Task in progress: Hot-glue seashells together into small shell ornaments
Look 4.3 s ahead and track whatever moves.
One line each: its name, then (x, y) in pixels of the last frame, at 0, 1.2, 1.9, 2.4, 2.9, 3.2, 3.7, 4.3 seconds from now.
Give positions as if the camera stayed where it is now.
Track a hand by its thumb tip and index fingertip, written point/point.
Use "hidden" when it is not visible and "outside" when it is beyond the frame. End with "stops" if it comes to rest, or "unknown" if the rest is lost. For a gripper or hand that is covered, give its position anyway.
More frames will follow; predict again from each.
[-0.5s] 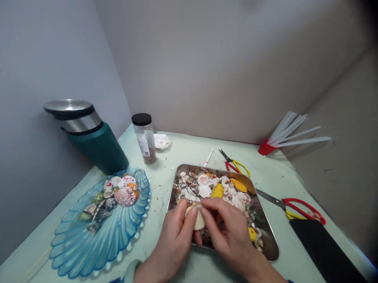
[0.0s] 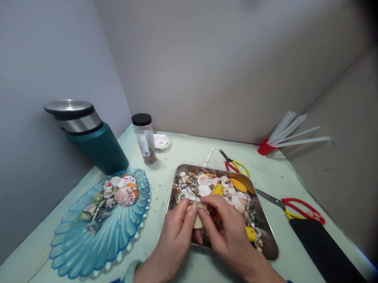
right hand: (203, 213)/(201, 205) (203, 208)/(203, 214) (204, 210)/(204, 216) (207, 206)/(202, 205) (205, 212)/(205, 216) (204, 211)/(205, 217) (214, 201)/(216, 214) (204, 210)/(201, 206)

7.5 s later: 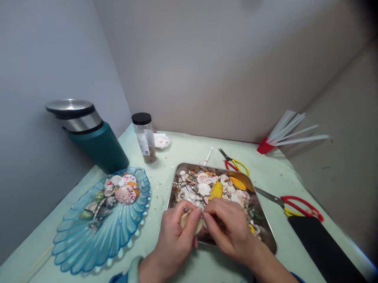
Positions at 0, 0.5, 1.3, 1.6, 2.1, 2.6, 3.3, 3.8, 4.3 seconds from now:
pale cream scallop shell: (191, 221) (194, 216) (197, 212) (198, 213) (198, 213) (197, 207) (198, 207) (199, 212) (200, 211)
left hand: (201, 210)/(199, 223) (200, 207)/(202, 211) (201, 209)/(202, 220) (201, 210)/(204, 220) (202, 209)/(203, 219) (199, 210)/(205, 208) (201, 211)/(204, 220) (202, 209)/(206, 215) (203, 209)/(207, 214)
right hand: (205, 215)/(207, 224) (208, 209)/(207, 214) (208, 208)/(205, 204) (207, 206)/(203, 203) (207, 205)/(204, 204) (209, 206)/(205, 204) (209, 206)/(206, 201) (207, 205)/(205, 203) (208, 204)/(206, 204)

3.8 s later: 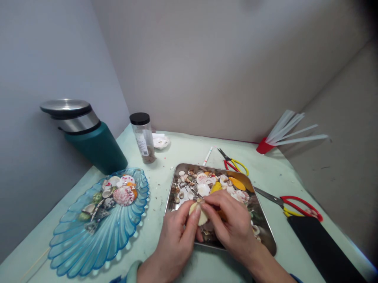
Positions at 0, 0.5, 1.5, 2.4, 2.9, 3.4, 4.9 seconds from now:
left hand: (201, 210)/(205, 216) (202, 210)/(206, 216) (196, 206)/(198, 215) (197, 210)/(204, 204) (199, 210)/(207, 207) (198, 211)/(199, 214) (202, 213)/(206, 203)
right hand: (207, 206)/(204, 204) (207, 205)/(205, 205) (207, 208)/(205, 215) (211, 209)/(203, 203) (211, 209)/(204, 208) (207, 209)/(203, 202) (209, 206)/(203, 196)

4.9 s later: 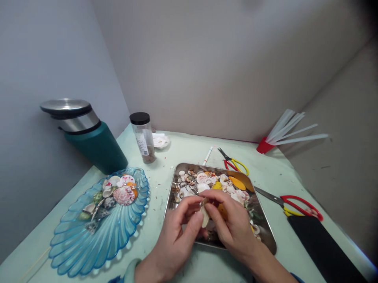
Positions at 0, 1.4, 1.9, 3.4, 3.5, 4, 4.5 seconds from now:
pale cream scallop shell: (202, 215) (199, 208) (200, 209) (197, 215) (197, 215) (198, 216) (196, 213)
left hand: (202, 213)/(206, 202) (200, 217)/(200, 197) (200, 219)/(200, 198) (199, 207)/(203, 218) (197, 207)/(200, 220) (198, 206)/(199, 223) (200, 208)/(202, 212)
right hand: (209, 205)/(203, 196) (205, 205)/(204, 215) (206, 204)/(207, 216) (205, 208)/(202, 205) (207, 208)/(204, 203) (209, 205)/(210, 216) (209, 204)/(209, 213)

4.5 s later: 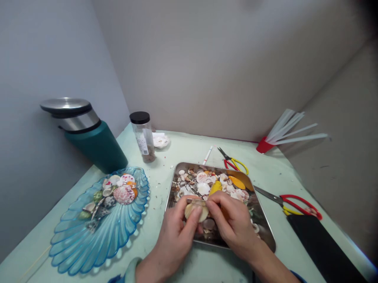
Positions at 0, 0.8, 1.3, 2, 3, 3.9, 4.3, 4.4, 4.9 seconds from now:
left hand: (200, 207)/(202, 211) (196, 205)/(199, 211) (201, 208)/(200, 196) (202, 208)/(199, 218) (201, 209)/(200, 218) (200, 208)/(196, 222) (199, 209)/(199, 219) (200, 210)/(200, 220) (201, 210)/(197, 225)
right hand: (209, 203)/(209, 212) (204, 212)/(203, 209) (208, 205)/(206, 205) (208, 205)/(203, 199) (208, 205)/(202, 200) (209, 204)/(205, 203) (207, 207)/(203, 199) (207, 207)/(203, 200) (207, 207)/(200, 202)

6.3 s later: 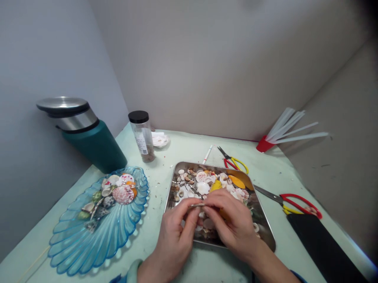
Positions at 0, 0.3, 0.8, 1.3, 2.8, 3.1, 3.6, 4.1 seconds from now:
pale cream scallop shell: (197, 206) (197, 207) (196, 213) (197, 214) (196, 208) (196, 213) (197, 213) (194, 210)
left hand: (198, 210)/(205, 205) (198, 211)/(205, 208) (197, 207)/(196, 219) (201, 212)/(199, 222) (200, 208)/(204, 210) (198, 206)/(198, 219) (198, 209)/(198, 221) (199, 208)/(201, 205)
right hand: (209, 209)/(203, 207) (210, 210)/(204, 211) (205, 210)/(201, 203) (206, 208)/(200, 201) (206, 208)/(203, 207) (206, 209)/(204, 209) (209, 206)/(207, 214) (209, 207)/(203, 211)

